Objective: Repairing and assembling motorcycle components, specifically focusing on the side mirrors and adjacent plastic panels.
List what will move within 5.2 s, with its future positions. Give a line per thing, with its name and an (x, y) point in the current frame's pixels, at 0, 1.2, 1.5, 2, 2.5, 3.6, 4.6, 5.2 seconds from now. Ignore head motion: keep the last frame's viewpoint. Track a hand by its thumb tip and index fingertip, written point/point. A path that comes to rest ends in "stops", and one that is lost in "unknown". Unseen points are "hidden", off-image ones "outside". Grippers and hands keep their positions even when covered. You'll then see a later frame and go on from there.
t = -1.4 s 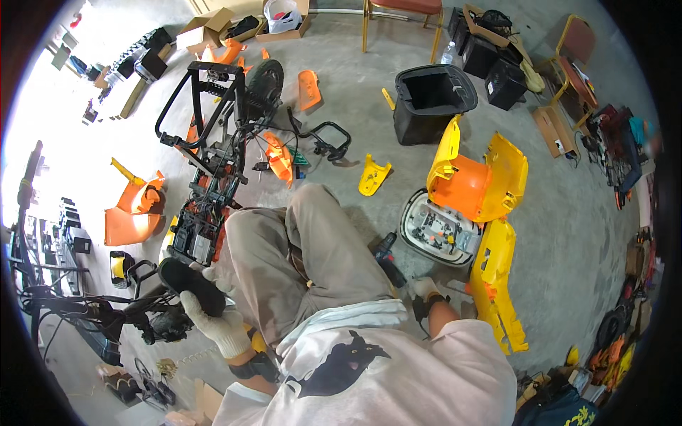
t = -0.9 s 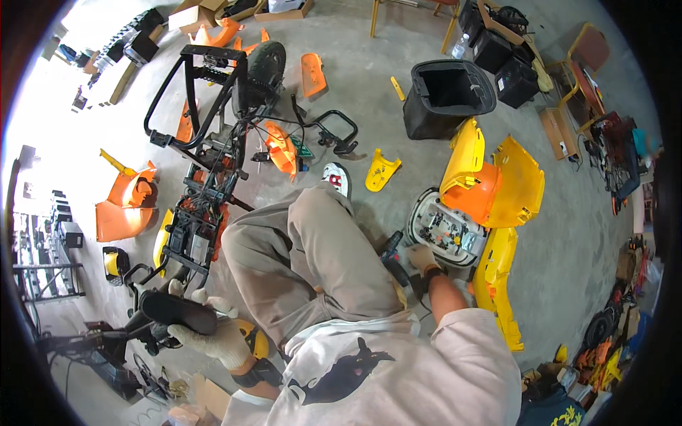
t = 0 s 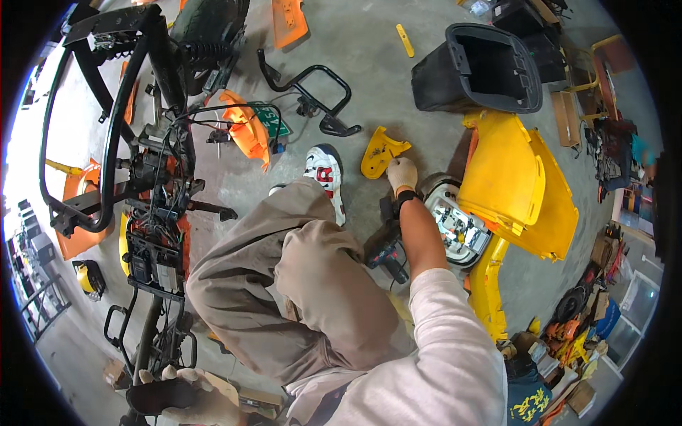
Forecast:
black oval instrument display: (162, 396) (169, 396) (172, 396) outside outside outside stops
thin metal hand tool: hidden (393, 156) (396, 180) (362, 390) outside outside stops
left hand: (166, 415)/(150, 377) (172, 411)/(156, 368) (175, 421)/(165, 372) outside/(200, 404) outside/(218, 415) outside/(230, 425) outside/(223, 424) outside/(225, 419)
right hand: (392, 159)/(394, 165) (395, 156)/(391, 166) (404, 180)/(397, 188) (383, 396)/(363, 392) outside outside stops

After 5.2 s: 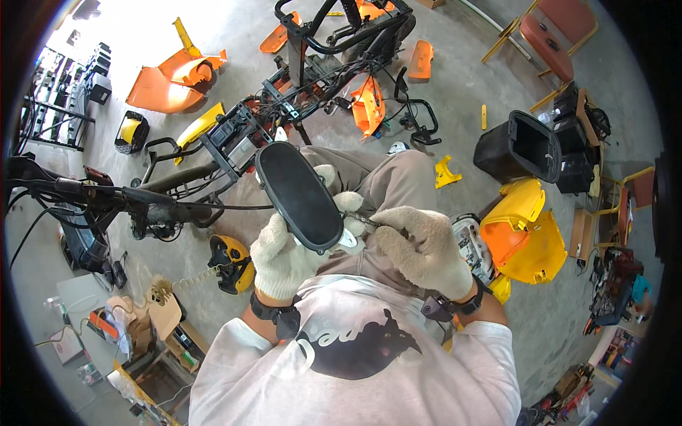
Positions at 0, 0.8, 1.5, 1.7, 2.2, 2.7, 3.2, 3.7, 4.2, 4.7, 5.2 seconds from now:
black oval instrument display: (299, 196) (295, 198) (297, 199) (295, 201) (294, 198) (294, 194) (289, 192) (289, 196) (289, 197) (285, 199) (286, 194)
thin metal hand tool: (363, 220) (363, 222) (367, 227) (364, 229) (362, 230) (363, 228) (386, 220) (345, 213) (337, 221) (334, 219) (338, 210)
left hand: (271, 218)/(322, 170) (266, 224)/(324, 174) (266, 232)/(325, 174) (263, 230)/(326, 175) (255, 217)/(328, 174) (247, 209)/(325, 166) (250, 211)/(316, 167) (253, 214)/(314, 170) (257, 216)/(318, 174) (269, 234)/(313, 185) (275, 228)/(307, 186)
right hand: (379, 237)/(376, 224) (378, 238)/(377, 227) (376, 240)/(380, 231) (375, 241)/(379, 232) (373, 242)/(376, 234) (376, 241)/(376, 228) (410, 232)/(403, 209) (392, 229)/(359, 198) (380, 228)/(354, 206) (371, 229)/(370, 222) (360, 219)/(353, 213)

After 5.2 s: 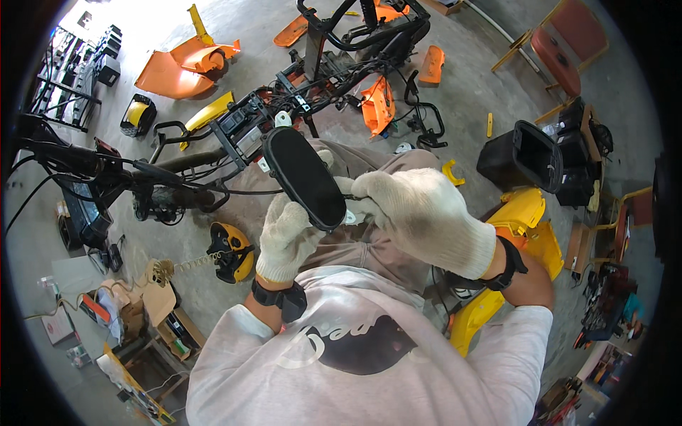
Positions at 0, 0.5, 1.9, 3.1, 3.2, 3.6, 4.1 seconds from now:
black oval instrument display: (304, 178) (309, 181) (305, 182) (306, 183) (315, 188) stops
left hand: (293, 209)/(323, 173) (298, 213)/(315, 180) (295, 221)/(313, 170) (297, 225)/(309, 176) (304, 231)/(315, 183) (303, 221)/(313, 175) (311, 228)/(317, 167)
right hand: (375, 207)/(369, 200) (363, 203)/(357, 191) (366, 208)/(344, 171) (361, 214)/(340, 175) (357, 215)/(342, 167) (364, 213)/(342, 177) (366, 207)/(354, 169)

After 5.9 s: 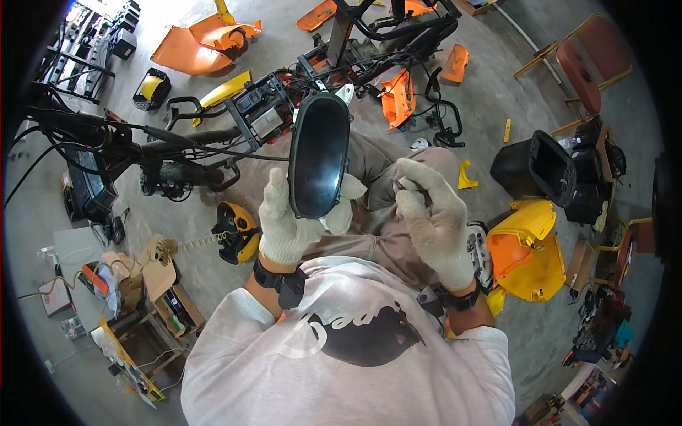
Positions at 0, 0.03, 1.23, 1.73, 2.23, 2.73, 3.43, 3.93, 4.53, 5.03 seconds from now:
black oval instrument display: (319, 155) (319, 155) (343, 177) (327, 156) (326, 153) (325, 159) (320, 149) (316, 141) (330, 141) (341, 144)
thin metal hand tool: (400, 186) (400, 186) hidden hidden hidden hidden hidden (372, 189) (346, 191) (346, 188)
left hand: (265, 168)/(334, 157) (265, 169)/(334, 157) (297, 192)/(345, 168) (287, 208)/(296, 174) (308, 211)/(300, 160) (279, 187)/(305, 154) (268, 183)/(299, 140) (267, 174)/(300, 137) (289, 178)/(308, 139) (309, 180)/(316, 140)
right hand: (405, 195)/(404, 166) (405, 195)/(404, 166) (369, 144)/(351, 142) (368, 117)/(361, 137) (371, 115)/(371, 139) (362, 119)/(353, 133) (401, 172)/(388, 150) (382, 201)/(375, 183) (352, 204)/(354, 188) (353, 207)/(355, 186)

